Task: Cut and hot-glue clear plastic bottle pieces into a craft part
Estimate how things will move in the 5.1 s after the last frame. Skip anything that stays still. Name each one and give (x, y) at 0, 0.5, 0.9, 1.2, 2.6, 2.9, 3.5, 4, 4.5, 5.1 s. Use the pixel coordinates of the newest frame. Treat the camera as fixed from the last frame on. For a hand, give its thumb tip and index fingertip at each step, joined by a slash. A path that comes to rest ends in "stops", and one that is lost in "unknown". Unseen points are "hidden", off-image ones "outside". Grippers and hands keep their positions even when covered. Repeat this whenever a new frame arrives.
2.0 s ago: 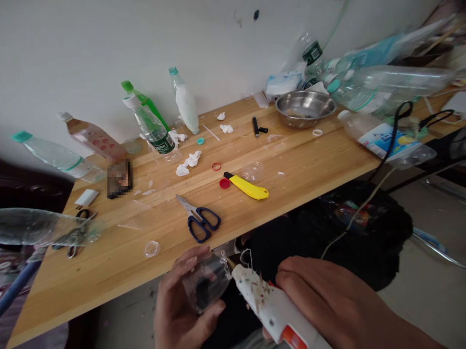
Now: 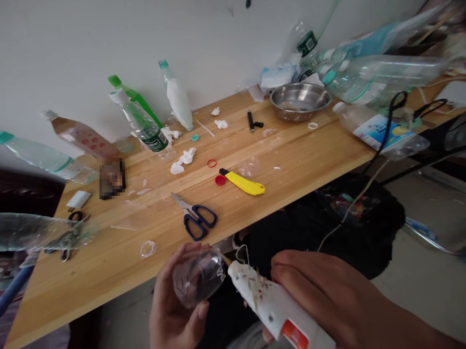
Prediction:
white hot glue gun: (274, 306) (272, 306) (274, 312) (274, 315) (320, 170) (315, 130) (311, 136) (308, 140) stops
clear cone-shaped bottle piece: (199, 276) (201, 275) (202, 279) (197, 280) (120, 289) (99, 299) (60, 319) (91, 298) (88, 309) (50, 331)
left hand: (208, 294)/(183, 250) (204, 297)/(186, 273) (196, 309)/(192, 293) (197, 298)/(185, 275) (112, 305)/(105, 276) unknown
right hand: (281, 302)/(274, 292) (290, 287)/(288, 306) (281, 302)/(290, 311) (275, 315)/(292, 316) (313, 184)/(312, 180) (306, 141)/(303, 138) (308, 144)/(315, 146) (271, 258)/(262, 249) (148, 267)/(145, 253) (134, 275)/(131, 256)

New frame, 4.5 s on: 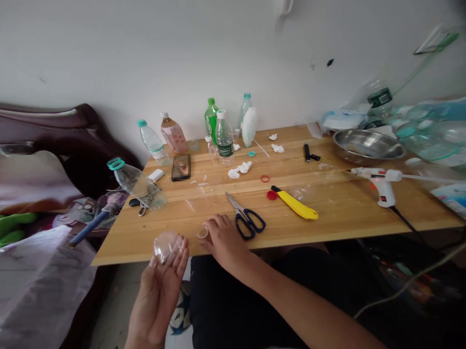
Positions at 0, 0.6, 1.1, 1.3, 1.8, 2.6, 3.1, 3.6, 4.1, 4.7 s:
clear cone-shaped bottle piece: (168, 248) (153, 248) (175, 235) (203, 238) (249, 238) (276, 253) (285, 258) (292, 259) (295, 265) (298, 266)
small clear plastic ring: (202, 232) (202, 232) (207, 235) (220, 245) (246, 240) (258, 243) (266, 247) (274, 250) (278, 254) (281, 255)
left hand: (158, 249)/(170, 236) (152, 249)/(155, 237) (176, 242)/(175, 223) (202, 247)/(199, 225) (252, 250)/(238, 222) (267, 261)/(260, 231) (278, 266)/(273, 234) (285, 272)/(276, 236) (288, 273)/(282, 239) (295, 280)/(286, 241)
right hand: (203, 239)/(204, 227) (192, 241)/(193, 225) (202, 244)/(199, 229) (219, 255)/(221, 232) (251, 250)/(257, 238) (273, 258)/(280, 245) (280, 262)/(284, 254) unknown

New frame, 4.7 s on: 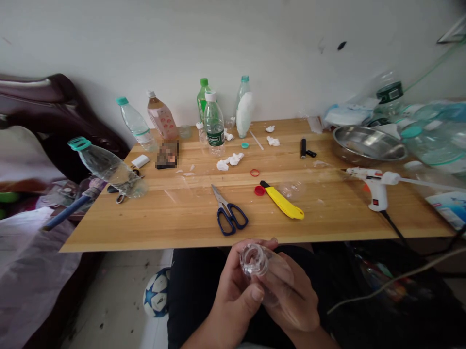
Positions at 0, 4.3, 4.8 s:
clear cone-shaped bottle piece: (267, 274) (293, 286) (289, 285)
small clear plastic ring: (253, 259) (287, 274) (283, 274)
left hand: (259, 293)/(259, 246) (300, 326)/(288, 249) (299, 324)/(286, 247)

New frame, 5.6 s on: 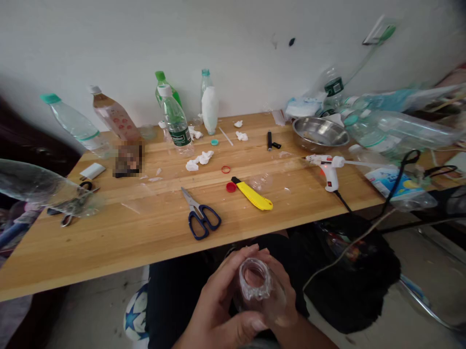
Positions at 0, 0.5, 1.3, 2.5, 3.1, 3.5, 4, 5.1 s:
clear cone-shaped bottle piece: (259, 289) (258, 293) (217, 275) (255, 288) (256, 289) (258, 289) (258, 288) (261, 291)
small clear plastic ring: (255, 277) (256, 283) (211, 257) (240, 273) (241, 275) (243, 275) (243, 274) (246, 277)
left hand: (262, 336)/(252, 250) (267, 336)/(253, 254) (205, 264)/(218, 249) (245, 297)/(244, 266) (248, 300)/(247, 269) (252, 297)/(245, 268) (252, 292)/(243, 268) (255, 293)/(247, 271)
right hand: (250, 281)/(238, 279) (252, 283)/(241, 284) (252, 295)/(239, 290) (254, 314)/(238, 296) (256, 311)/(236, 291) (255, 309)/(237, 291) (254, 308)/(240, 289) (253, 312)/(241, 289)

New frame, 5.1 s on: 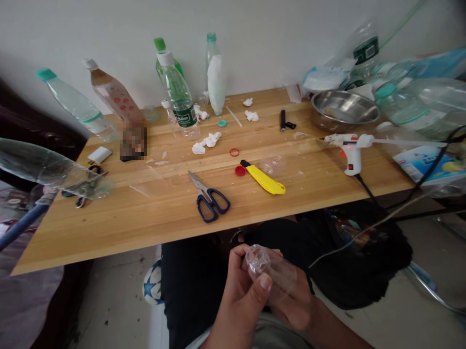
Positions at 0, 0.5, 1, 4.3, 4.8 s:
left hand: (268, 276)/(257, 254) (266, 272)/(258, 254) (270, 279)/(256, 253) (264, 289)/(252, 255) (271, 297)/(258, 255)
right hand: (263, 291)/(252, 270) (263, 291)/(246, 276) (253, 293)/(234, 272) unknown

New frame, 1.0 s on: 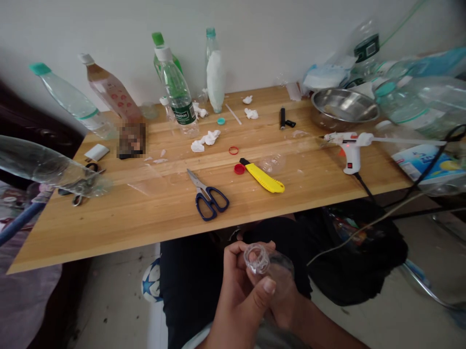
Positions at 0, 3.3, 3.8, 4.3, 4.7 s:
left hand: (268, 277)/(255, 251) (262, 286)/(251, 253) (269, 295)/(257, 253) (271, 297)/(257, 254) (266, 297)/(258, 255)

